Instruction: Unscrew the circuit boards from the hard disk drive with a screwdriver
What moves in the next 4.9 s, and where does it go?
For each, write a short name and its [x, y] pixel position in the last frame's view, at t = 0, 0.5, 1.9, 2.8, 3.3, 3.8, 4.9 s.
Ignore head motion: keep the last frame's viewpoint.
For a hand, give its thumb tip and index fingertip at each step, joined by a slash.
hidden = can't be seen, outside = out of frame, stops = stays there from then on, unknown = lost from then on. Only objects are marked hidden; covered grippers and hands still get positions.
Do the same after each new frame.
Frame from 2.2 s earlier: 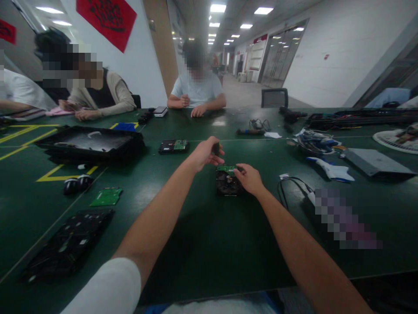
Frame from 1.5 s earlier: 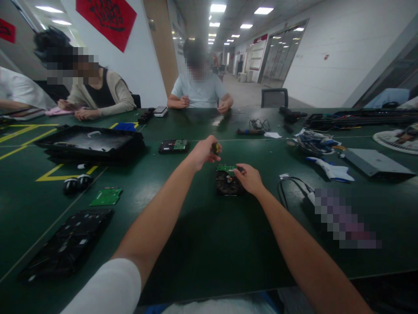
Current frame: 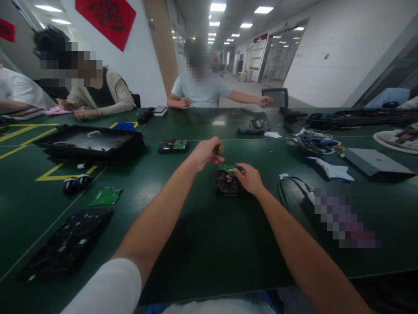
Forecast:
yellow and black screwdriver: [217, 150] [217, 149] [216, 150] [217, 151] [217, 149] [217, 147] [226, 147]
black hard drive with green circuit board: [228, 180] [228, 180] [228, 179] [228, 180] [228, 180] [228, 181] [220, 189]
left hand: [221, 141]/[223, 147] [220, 140]/[222, 145] [219, 141]/[221, 144] [222, 141]/[221, 143] [220, 140]/[221, 143] [220, 135]/[221, 144] [228, 134]/[231, 143]

